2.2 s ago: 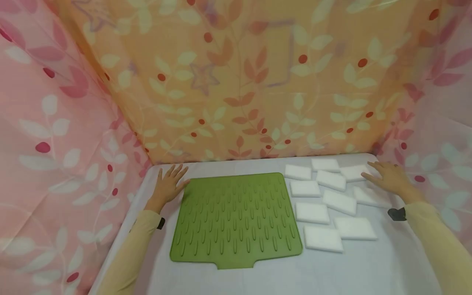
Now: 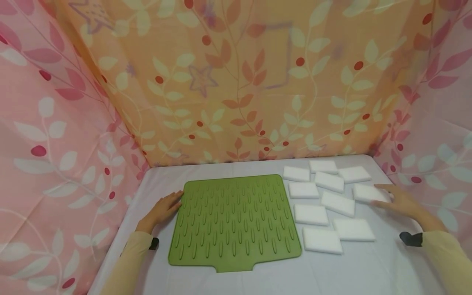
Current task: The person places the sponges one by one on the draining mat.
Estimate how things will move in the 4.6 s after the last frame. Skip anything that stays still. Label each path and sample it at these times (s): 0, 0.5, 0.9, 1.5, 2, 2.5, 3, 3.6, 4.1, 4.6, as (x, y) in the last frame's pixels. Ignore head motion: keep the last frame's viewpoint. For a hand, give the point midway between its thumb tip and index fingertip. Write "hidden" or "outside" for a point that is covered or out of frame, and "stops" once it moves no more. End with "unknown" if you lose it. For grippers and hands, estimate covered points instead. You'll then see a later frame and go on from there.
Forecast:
white rectangular sponge: (372, 194) (366, 185) (349, 176) (326, 170) (307, 169) (290, 172) (278, 176) (270, 180) stops
right hand: (375, 196) (369, 186) (352, 178) (329, 171) (309, 170) (290, 172) (279, 176) (270, 179) (269, 180) (283, 173)

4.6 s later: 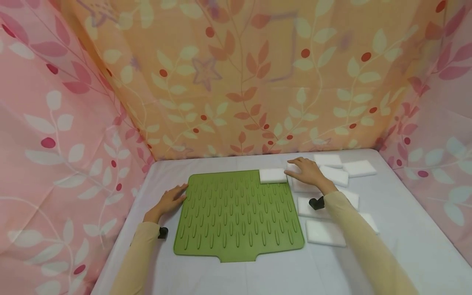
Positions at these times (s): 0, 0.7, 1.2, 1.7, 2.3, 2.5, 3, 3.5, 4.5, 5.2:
white rectangular sponge: (360, 169) (360, 169) (360, 169) (360, 169) (353, 168) (354, 168) (364, 166) (361, 165) (344, 162) (323, 166)
right hand: (287, 167) (321, 163) (339, 163) (350, 167) (353, 169) (355, 169) (363, 168) (360, 166) (343, 162) (320, 168)

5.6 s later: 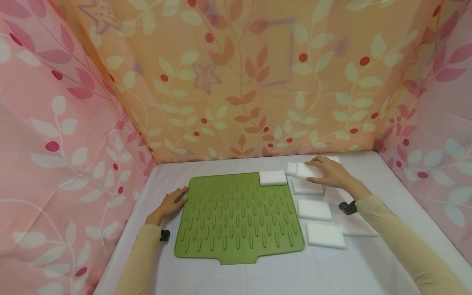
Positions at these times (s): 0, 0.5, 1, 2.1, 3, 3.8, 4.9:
white rectangular sponge: (309, 170) (296, 178) (283, 186) (274, 194) stops
right hand: (307, 173) (293, 178) (280, 187) (270, 195) (284, 190) (310, 188) (342, 205)

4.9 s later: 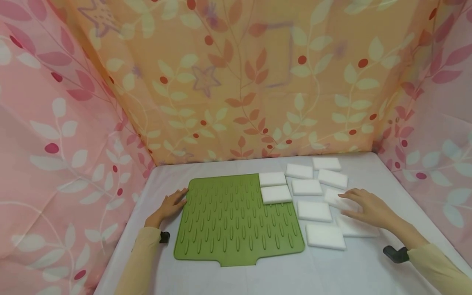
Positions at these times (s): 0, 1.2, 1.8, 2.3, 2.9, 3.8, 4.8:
white rectangular sponge: (358, 228) (358, 228) (358, 224) (351, 216) (328, 208) (295, 206) (280, 210)
right hand: (341, 206) (357, 226) (362, 227) (358, 220) (333, 211) (298, 209) (282, 212)

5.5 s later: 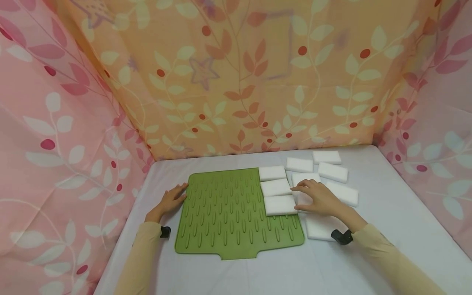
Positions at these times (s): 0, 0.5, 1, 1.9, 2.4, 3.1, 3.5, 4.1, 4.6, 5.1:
white rectangular sponge: (343, 193) (343, 193) (343, 193) (343, 193) (341, 193) (335, 189) (323, 192) (307, 200) (294, 212) (287, 223)
right hand: (293, 200) (322, 193) (335, 195) (343, 196) (347, 197) (342, 194) (329, 196) (313, 203) (300, 216) (292, 226)

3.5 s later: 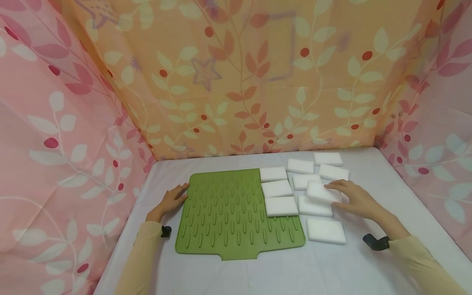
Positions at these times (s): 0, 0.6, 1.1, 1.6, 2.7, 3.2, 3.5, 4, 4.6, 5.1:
white rectangular sponge: (324, 193) (308, 201) (295, 213) (288, 224) stops
right hand: (330, 197) (313, 204) (301, 217) (293, 227) (292, 228) (299, 208) (307, 196) (321, 182) (332, 177) (338, 178)

